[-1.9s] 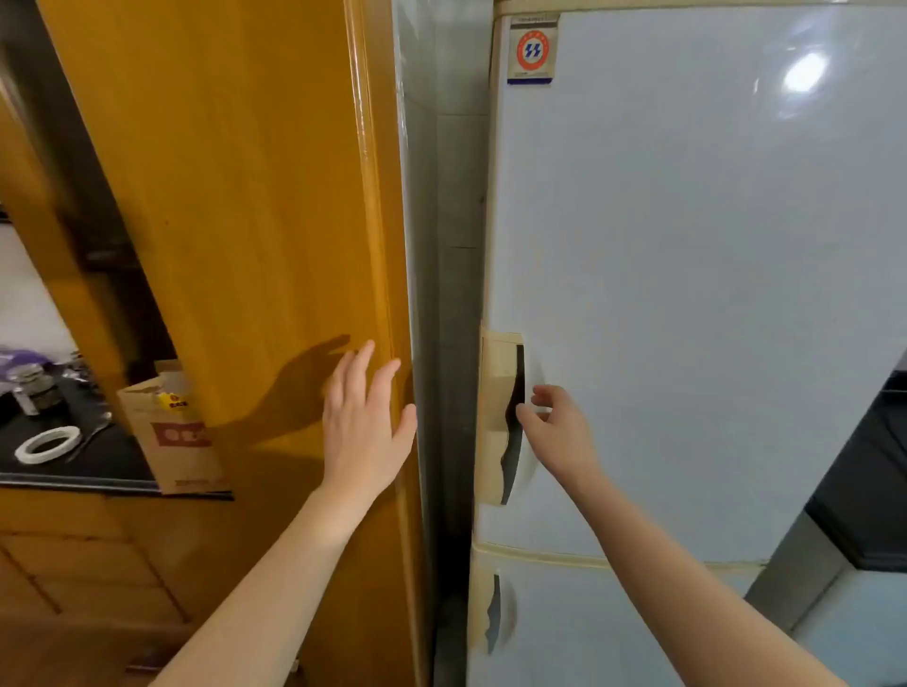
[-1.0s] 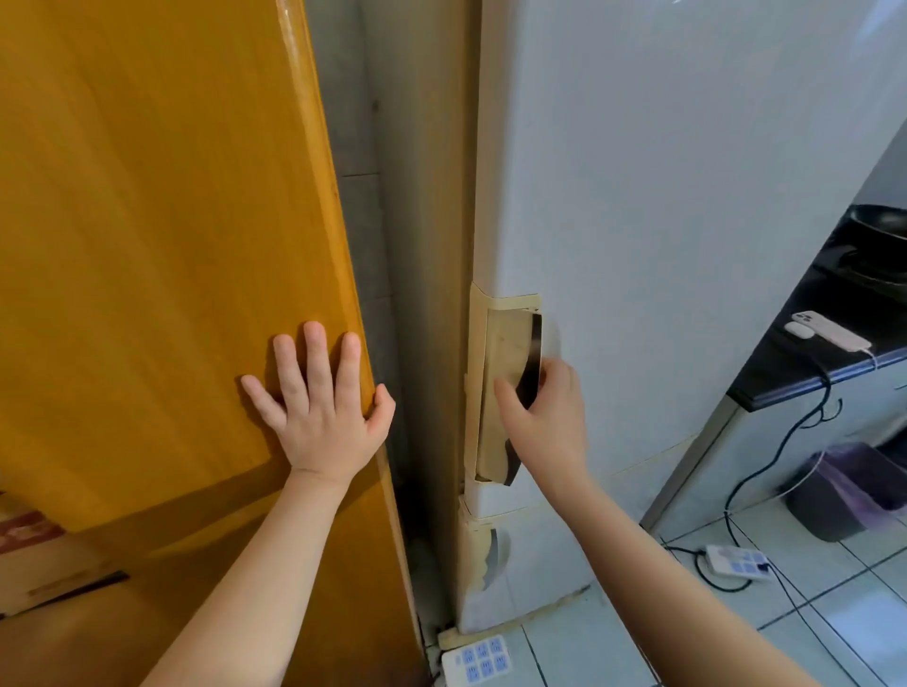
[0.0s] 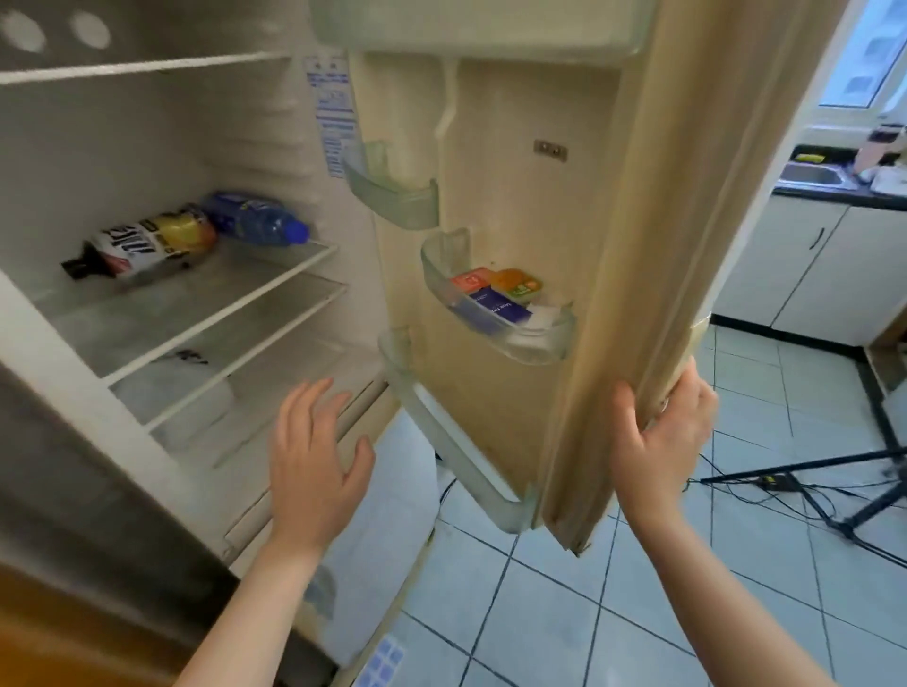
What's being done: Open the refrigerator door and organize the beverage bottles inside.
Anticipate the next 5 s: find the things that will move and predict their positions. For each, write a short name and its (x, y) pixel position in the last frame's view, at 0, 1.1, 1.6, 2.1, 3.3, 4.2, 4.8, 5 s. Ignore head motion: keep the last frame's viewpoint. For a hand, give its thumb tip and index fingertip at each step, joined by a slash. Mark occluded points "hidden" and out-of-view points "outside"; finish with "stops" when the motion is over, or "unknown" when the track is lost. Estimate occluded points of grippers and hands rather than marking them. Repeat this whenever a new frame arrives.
white upper refrigerator door: (553, 241) (561, 148) (533, 133) (520, 135) (411, 209) stops
iced tea bottle with black cap: (149, 244) (149, 244) (149, 244) (149, 244) (149, 244) (149, 251) (159, 207) (166, 205)
blue sports drink bottle: (255, 220) (255, 220) (255, 220) (255, 220) (257, 204) (215, 159) (194, 160) (195, 163)
left hand: (358, 432)/(345, 395) (476, 232)/(454, 180) (489, 224)/(475, 170) (496, 208)/(474, 174) (160, 249)/(158, 242) (72, 260)/(72, 263) (115, 145)/(91, 121) (135, 141)/(113, 116)
right hand: (623, 386)/(668, 356) (642, 203)/(653, 186) (623, 186)/(633, 168) (598, 176)/(616, 151) (289, 248)/(289, 222) (210, 131)/(208, 121) (161, 113)/(173, 122) (158, 121)/(163, 130)

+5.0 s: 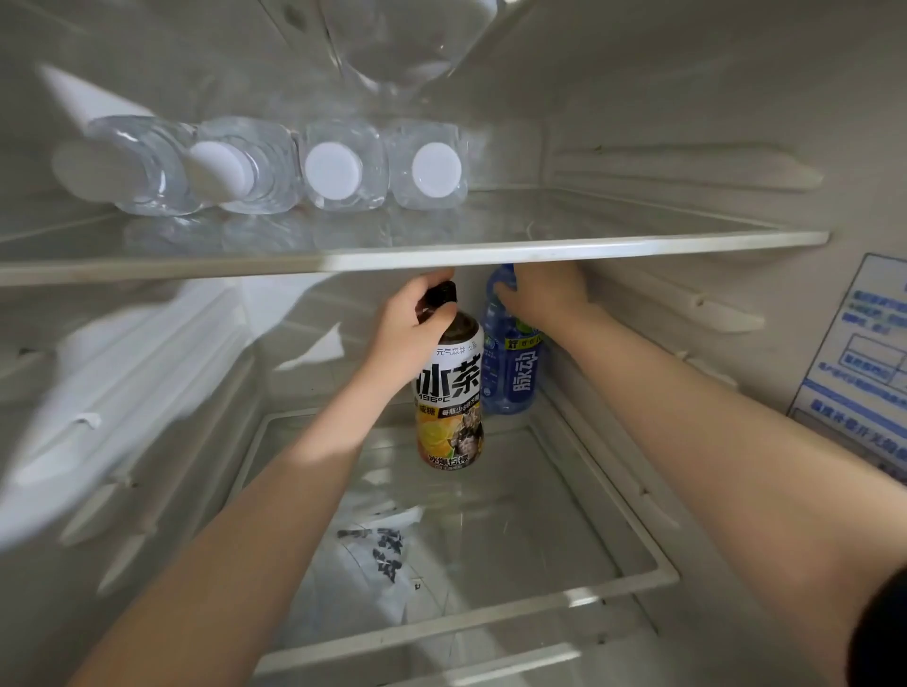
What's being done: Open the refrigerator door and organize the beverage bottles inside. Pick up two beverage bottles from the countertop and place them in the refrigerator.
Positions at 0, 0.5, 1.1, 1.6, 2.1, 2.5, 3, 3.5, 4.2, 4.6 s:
iced tea bottle with black cap: (448, 385) (448, 379) (445, 379) (444, 381) (452, 380) (538, 376) (553, 371) (554, 372) hidden hidden
blue sports drink bottle: (512, 347) (511, 340) (517, 335) (514, 338) (551, 328) (551, 328) (551, 328) (551, 328) hidden hidden
left hand: (452, 303)/(449, 265) (455, 318)/(433, 276) (458, 375)/(407, 314) (455, 400)/(426, 343) (468, 416)/(438, 371) (548, 420)/(517, 370) (563, 410)/(535, 362) (531, 406)/(498, 367) outside unknown
right hand: (504, 272)/(507, 280) (522, 308)/(547, 262) (502, 363)/(547, 306) (508, 369)/(546, 309) (551, 415)/(561, 379) (601, 497)/(583, 475) (598, 511)/(580, 496) (596, 512)/(579, 493) unknown

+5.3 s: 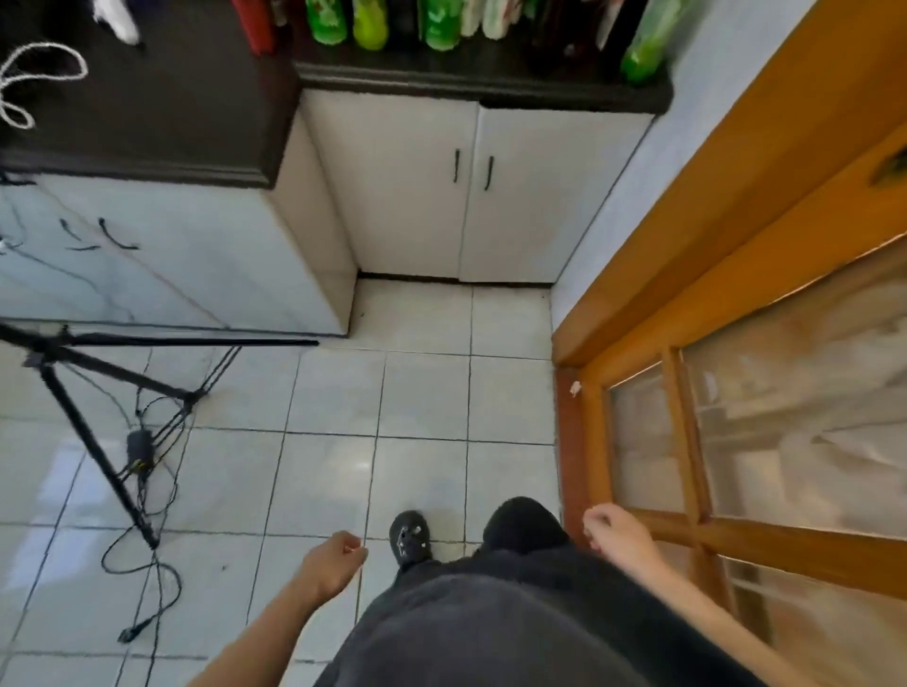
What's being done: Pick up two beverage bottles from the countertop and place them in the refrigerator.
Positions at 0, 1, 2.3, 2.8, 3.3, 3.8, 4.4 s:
cola bottle with yellow cap: hidden outside outside (463, 49) (405, 247) outside outside
oolong tea bottle with white cap: hidden outside outside (499, 17) (393, 156) (201, 521) outside
left hand: (362, 547)/(355, 546) (450, 186)/(450, 179) outside outside (324, 220)/(339, 222) outside outside
right hand: (586, 522)/(579, 519) (564, 210)/(558, 215) outside outside (358, 114)/(348, 117) (127, 513)/(109, 511) outside

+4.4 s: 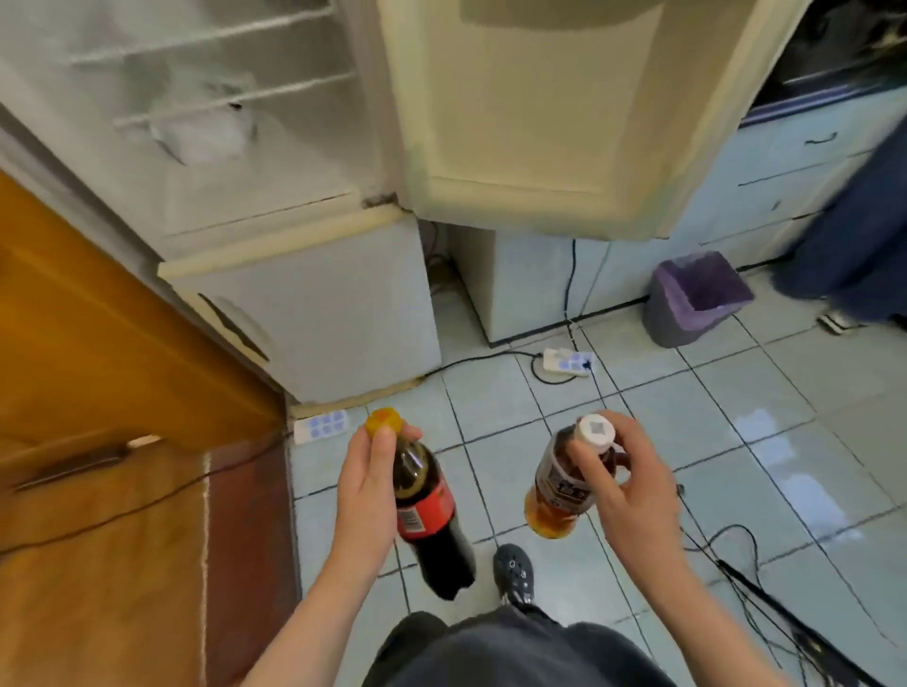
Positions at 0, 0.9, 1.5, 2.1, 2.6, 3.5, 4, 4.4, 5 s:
cola bottle with yellow cap: (424, 510) (141, 160) outside outside outside outside outside hidden hidden
oolong tea bottle with white cap: (565, 479) (217, 113) outside outside outside outside outside hidden hidden
left hand: (386, 426)/(414, 431) (108, 103)/(146, 118) outside outside outside outside (215, 122)/(221, 117) (282, 292)/(287, 290) (287, 415)/(277, 415)
right hand: (575, 442)/(580, 424) (214, 67)/(215, 55) outside outside outside outside (281, 87)/(269, 83) (361, 350)/(366, 351) (349, 565)/(359, 567)

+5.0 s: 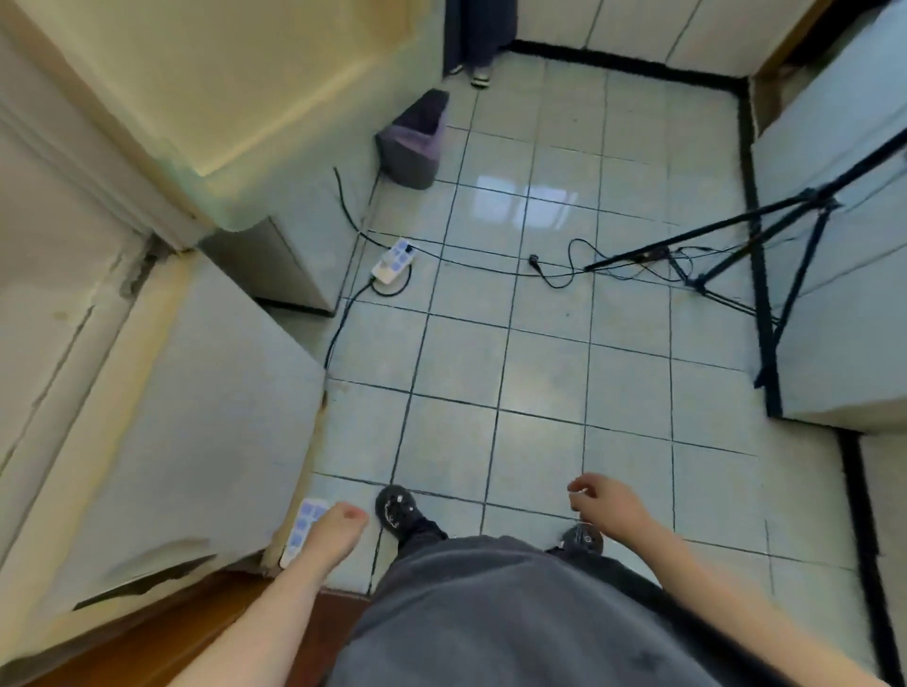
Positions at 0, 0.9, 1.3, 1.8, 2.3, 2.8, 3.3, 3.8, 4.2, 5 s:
left hand: (362, 522)/(363, 531) (818, 517)/(816, 519) outside outside outside outside outside outside outside outside
right hand: (572, 497)/(568, 492) outside outside outside outside outside outside outside outside outside

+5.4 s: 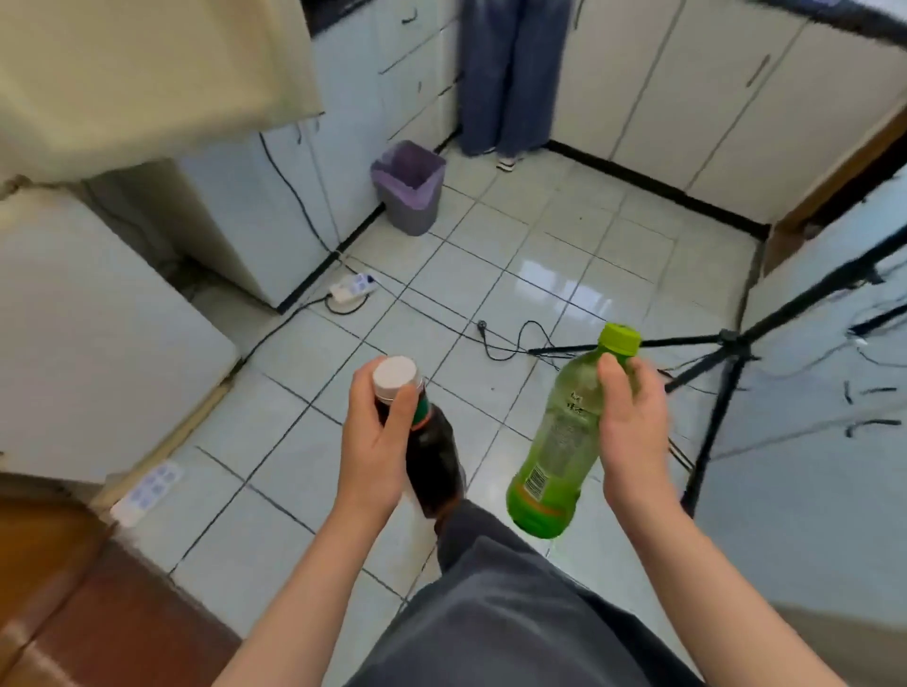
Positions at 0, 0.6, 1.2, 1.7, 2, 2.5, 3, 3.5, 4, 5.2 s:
dark drink bottle with wide white cap: (425, 446) outside outside outside outside outside outside outside outside hidden
green tea bottle with lime cap: (567, 436) (49, 170) outside outside outside outside outside outside outside hidden
left hand: (417, 383)/(408, 364) outside outside outside outside outside outside outside outside (276, 458)/(271, 462)
right hand: (606, 358)/(595, 357) (51, 134)/(41, 138) outside outside outside outside outside outside outside (361, 679)/(353, 681)

